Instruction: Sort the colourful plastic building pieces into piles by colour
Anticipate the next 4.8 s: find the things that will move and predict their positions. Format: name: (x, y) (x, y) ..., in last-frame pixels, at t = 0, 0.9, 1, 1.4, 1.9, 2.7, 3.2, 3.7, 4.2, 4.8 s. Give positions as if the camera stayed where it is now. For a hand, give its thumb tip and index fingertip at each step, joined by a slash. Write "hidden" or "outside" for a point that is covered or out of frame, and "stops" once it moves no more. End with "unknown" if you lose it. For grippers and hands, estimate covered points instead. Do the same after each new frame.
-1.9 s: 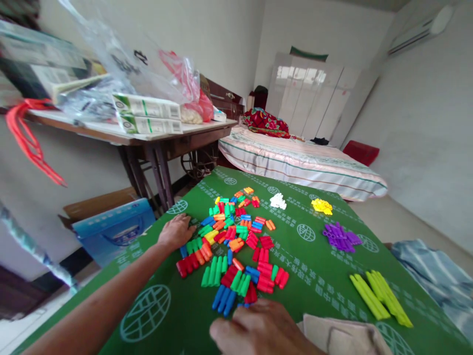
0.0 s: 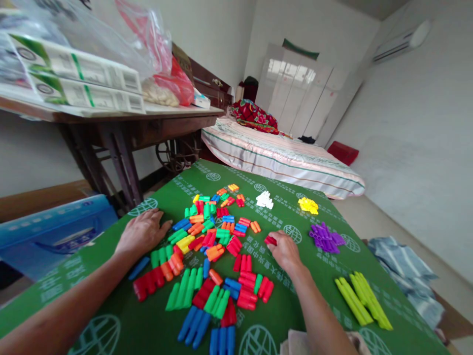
bunch of white pieces: (265, 200) (258, 198) (259, 198) (275, 196) (279, 195) (284, 199) stops
red three-tube piece: (271, 241) (287, 226) stops
left hand: (170, 221)/(162, 214) (165, 224)/(155, 215) (164, 225)/(155, 215) (160, 228)/(154, 217) (162, 230)/(163, 222) (166, 224)/(157, 216) (166, 220)/(160, 213) (176, 230)/(172, 226) (240, 268)/(244, 253) (238, 286)/(244, 272)
right hand: (270, 244)/(268, 243) (251, 200)/(255, 193) (252, 199)/(255, 195) (270, 195)/(272, 193) (273, 194)/(276, 192) (294, 180)/(289, 186) (252, 238)/(248, 244) (280, 234)/(275, 240) (271, 237)/(267, 243) (271, 240)/(267, 243)

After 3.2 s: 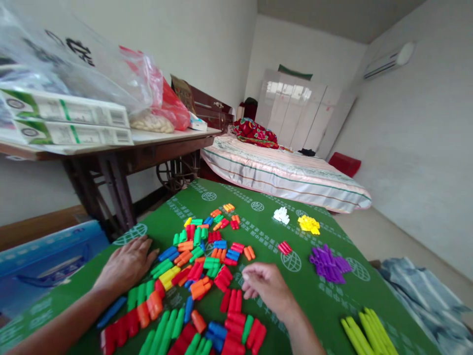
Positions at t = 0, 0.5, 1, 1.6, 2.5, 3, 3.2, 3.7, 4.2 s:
left hand: (155, 250)/(151, 241) (163, 262)/(161, 256) (229, 310)/(236, 289) (225, 336)/(234, 316) outside outside outside outside outside
right hand: (242, 273)/(240, 279) (275, 266)/(271, 272) (267, 269)/(263, 274) (267, 272)/(264, 275) stops

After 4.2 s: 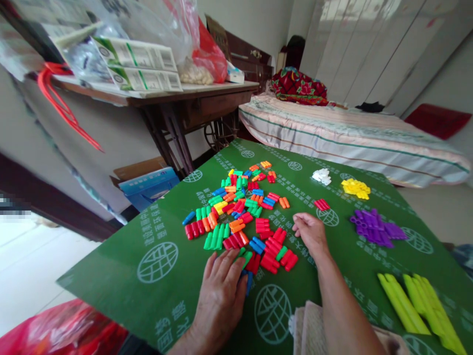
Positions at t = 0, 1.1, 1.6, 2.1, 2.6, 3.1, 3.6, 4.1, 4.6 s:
short red piece: (253, 263) hidden hidden hidden (309, 192) (311, 193) (313, 193) stops
left hand: (244, 276)/(247, 261) (263, 242)/(265, 233) (264, 234)/(273, 225) (264, 229)/(272, 216) (300, 198)/(304, 191) (307, 203)/(308, 195) (319, 202)/(315, 196) (325, 199)/(320, 195) (301, 194)/(299, 186)
right hand: (294, 217)/(291, 218) (293, 214)/(289, 217) (293, 214)/(289, 216) (292, 212)/(287, 214) (307, 205)/(300, 208) (311, 203)/(305, 206) (316, 202)/(309, 205) (317, 204)/(313, 204) (315, 207)/(312, 209)

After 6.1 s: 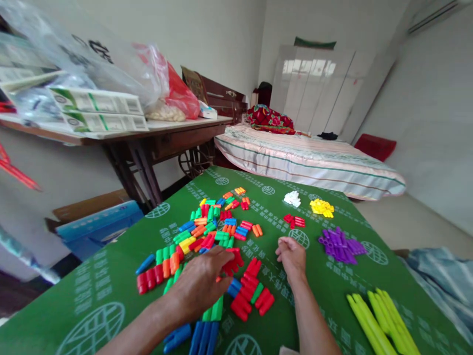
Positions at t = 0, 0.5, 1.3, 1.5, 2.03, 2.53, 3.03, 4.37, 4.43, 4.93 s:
red three-tube piece: (234, 261) (287, 233) (303, 232) (303, 231) (298, 231) stops
dark red three-tube piece: (150, 279) (150, 279) (150, 279) (150, 279) (150, 279) (147, 288) (148, 288) (287, 227) stops
left hand: (228, 276)/(234, 271) (283, 238)/(287, 236) (302, 236)/(300, 237) (301, 232)/(299, 233) (269, 255)/(265, 256) (137, 298)/(143, 284) (143, 298)/(145, 294) (282, 229)/(284, 228) (281, 230)/(284, 228) (243, 216)/(242, 215)

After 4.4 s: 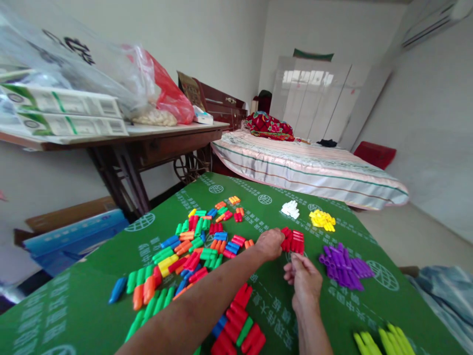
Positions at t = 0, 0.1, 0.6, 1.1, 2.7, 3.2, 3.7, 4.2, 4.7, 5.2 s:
red ribbed piece: (216, 228) (216, 228) hidden hidden (298, 236) hidden hidden hidden hidden hidden
small red two-tube piece: (239, 217) (239, 217) (239, 217) (239, 217) (239, 217) (243, 220) (247, 224) (252, 228) (255, 243) hidden
small orange two-tube piece: (240, 211) (240, 211) (240, 211) (240, 211) (240, 211) (253, 216) (267, 221) (259, 228) (275, 257) (272, 259)
left hand: (279, 247)/(281, 245) (278, 248)/(281, 245) (235, 230)/(235, 229) (228, 229)/(224, 224) (296, 230)/(289, 226) unknown
right hand: (292, 252)/(291, 254) (291, 253)/(291, 255) (285, 256)/(287, 257) (284, 254)/(285, 257) (281, 254)/(280, 258) (279, 253)/(278, 256) (279, 255)/(277, 257) (278, 251)/(276, 253) (277, 251)/(275, 254) (265, 260)/(263, 258)

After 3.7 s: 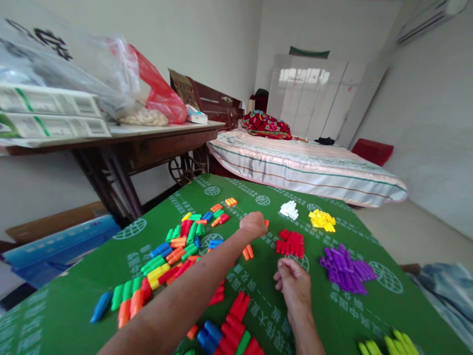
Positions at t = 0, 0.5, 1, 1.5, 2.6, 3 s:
small red two-tube piece: (244, 228) (249, 232) (254, 249) hidden hidden hidden
small orange two-tube piece: (266, 224) (258, 231) (275, 263) (272, 266) (227, 277) (227, 277)
left hand: (264, 230)/(261, 226) (246, 239)/(249, 235) (251, 257)/(251, 255) (289, 245)/(289, 241) (223, 275)/(226, 279) (214, 233)/(216, 236)
right hand: (278, 260)/(277, 262) (278, 256)/(276, 258) (276, 257)/(274, 259) (264, 266)/(261, 264) (256, 267)/(253, 269) (255, 267)/(253, 268)

